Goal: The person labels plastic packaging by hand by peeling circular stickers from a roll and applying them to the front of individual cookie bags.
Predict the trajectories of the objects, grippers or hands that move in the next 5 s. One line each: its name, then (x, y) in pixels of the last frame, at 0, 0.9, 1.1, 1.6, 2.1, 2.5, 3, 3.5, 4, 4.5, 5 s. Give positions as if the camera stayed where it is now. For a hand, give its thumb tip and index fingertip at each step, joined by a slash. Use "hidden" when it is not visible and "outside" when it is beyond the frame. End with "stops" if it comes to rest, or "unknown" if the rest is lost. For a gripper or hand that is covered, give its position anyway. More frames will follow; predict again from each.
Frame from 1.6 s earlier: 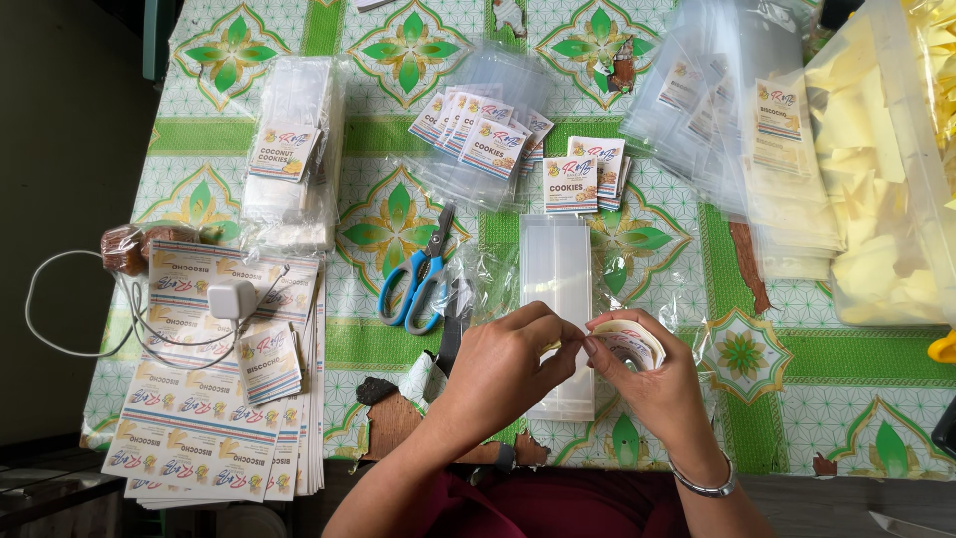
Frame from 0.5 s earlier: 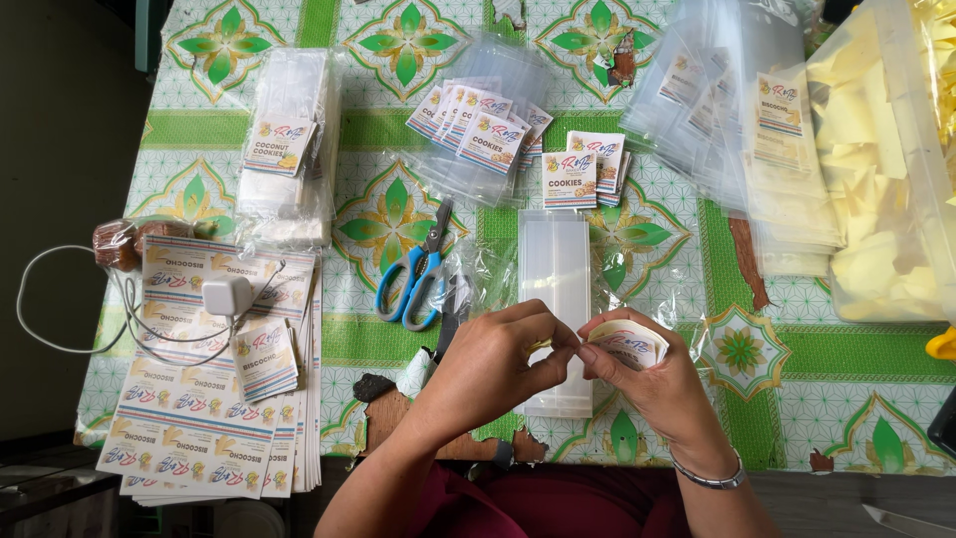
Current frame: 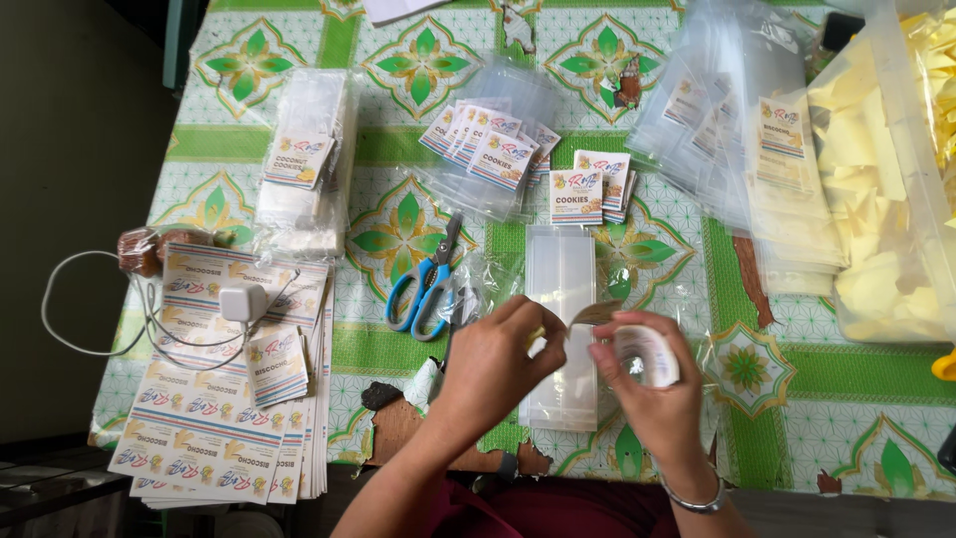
curled stack of cookie stickers: (648, 354) (676, 350) (659, 347) (639, 359) (636, 364) (632, 350) (623, 346) (610, 351) stops
white COOKIES sticker: (595, 314) (613, 319) (592, 325) (546, 338) (555, 343) (566, 337) (562, 332) (558, 331) (552, 334) (553, 331) (525, 297)
clear plastic cookie bag: (560, 327) (560, 327) (560, 327) (560, 327) (560, 327) (560, 327) (560, 327) (560, 327) (560, 327) (554, 323) (525, 289)
yellow sticker backing paper: hidden (438, 349) (455, 346) (489, 339) (493, 340) (496, 346) hidden hidden hidden hidden hidden
left hand: (559, 341)/(548, 335) (463, 301)/(457, 299) (562, 365)/(543, 341) (522, 330)/(513, 328) (528, 335)/(518, 331) (545, 342)/(537, 334) (537, 334)/(525, 328) (533, 330)/(523, 326) (534, 292)/(518, 263) (540, 317)/(514, 317) (498, 277)/(493, 268)
right hand: (599, 351)/(623, 318) (645, 338)/(659, 311) (621, 340)/(642, 314) (604, 350)/(618, 322) (600, 356)/(617, 324) (594, 350)/(617, 315) (589, 347)/(613, 316) (582, 353)/(597, 325) (575, 356)/(576, 326) (572, 358)/(588, 303) (577, 359)/(593, 306)

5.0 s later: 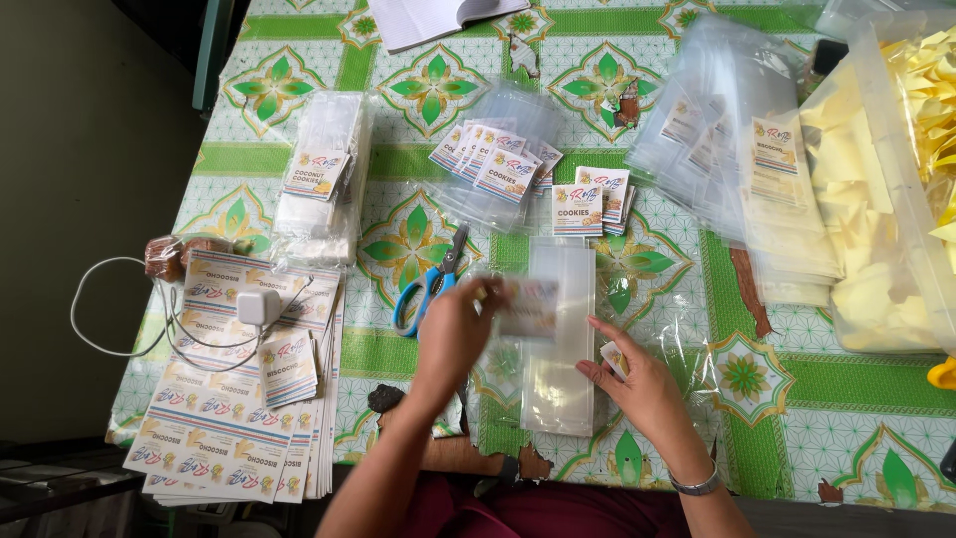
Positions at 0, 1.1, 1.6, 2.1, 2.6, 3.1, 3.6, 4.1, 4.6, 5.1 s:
curled stack of cookie stickers: (614, 359) (629, 357) (625, 361) (628, 354) (639, 354) (674, 361) (672, 359) (656, 363) (641, 369) (650, 366)
white COOKIES sticker: (527, 308) (488, 168) stops
white COOKIES sticker: hidden hidden hidden hidden hidden (619, 311) (615, 348) (590, 346) (562, 353) (561, 338)
clear plastic cookie bag: (527, 300) (491, 161) stops
yellow sticker backing paper: hidden hidden hidden hidden hidden (606, 316) (557, 355) (534, 377) (502, 353) (497, 351)
left hand: (502, 290)/(497, 282) (575, 351)/(572, 341) (574, 365)/(569, 357) (575, 359)/(571, 353) (583, 365)/(575, 352) (578, 338)/(571, 329) (528, 353)/(526, 351) (566, 380)/(552, 353) (531, 356)/(523, 353) (535, 346)/(524, 343)
right hand: (579, 372)/(594, 320) (592, 356)/(593, 339) (584, 367)/(596, 346) (589, 354)/(593, 338) (597, 358)/(603, 335) (620, 351)/(659, 317) (625, 363)/(648, 329) (615, 362)/(630, 333) (608, 364)/(622, 340) (613, 358)/(630, 332)

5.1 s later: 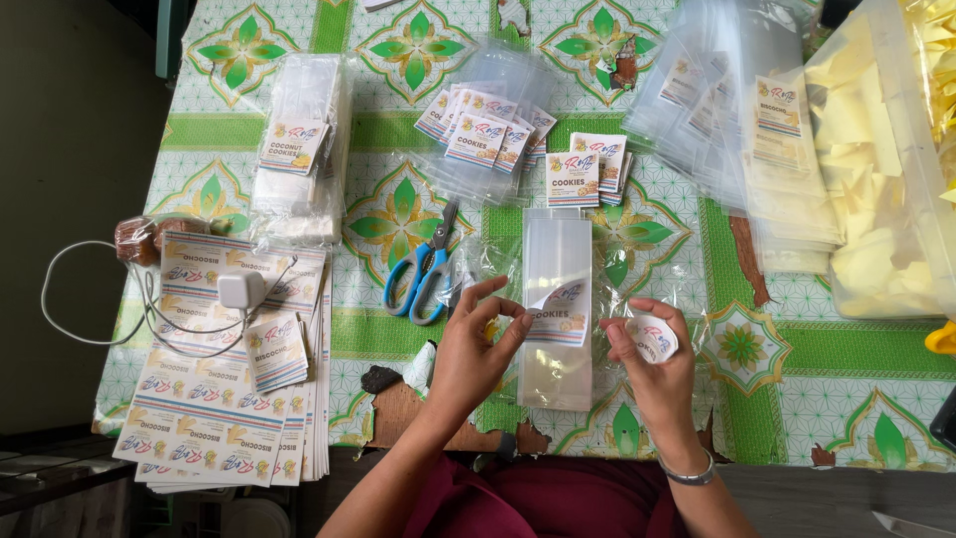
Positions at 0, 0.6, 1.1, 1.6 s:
curled stack of cookie stickers: (648, 339) (623, 334) hidden hidden
left hand: (530, 323)/(520, 320) (537, 321)/(524, 320) (536, 316)/(506, 283) (541, 294)/(514, 280)
right hand: (611, 332)/(627, 305) (588, 336)/(616, 309) (579, 339)/(578, 307) (587, 329)/(591, 306)

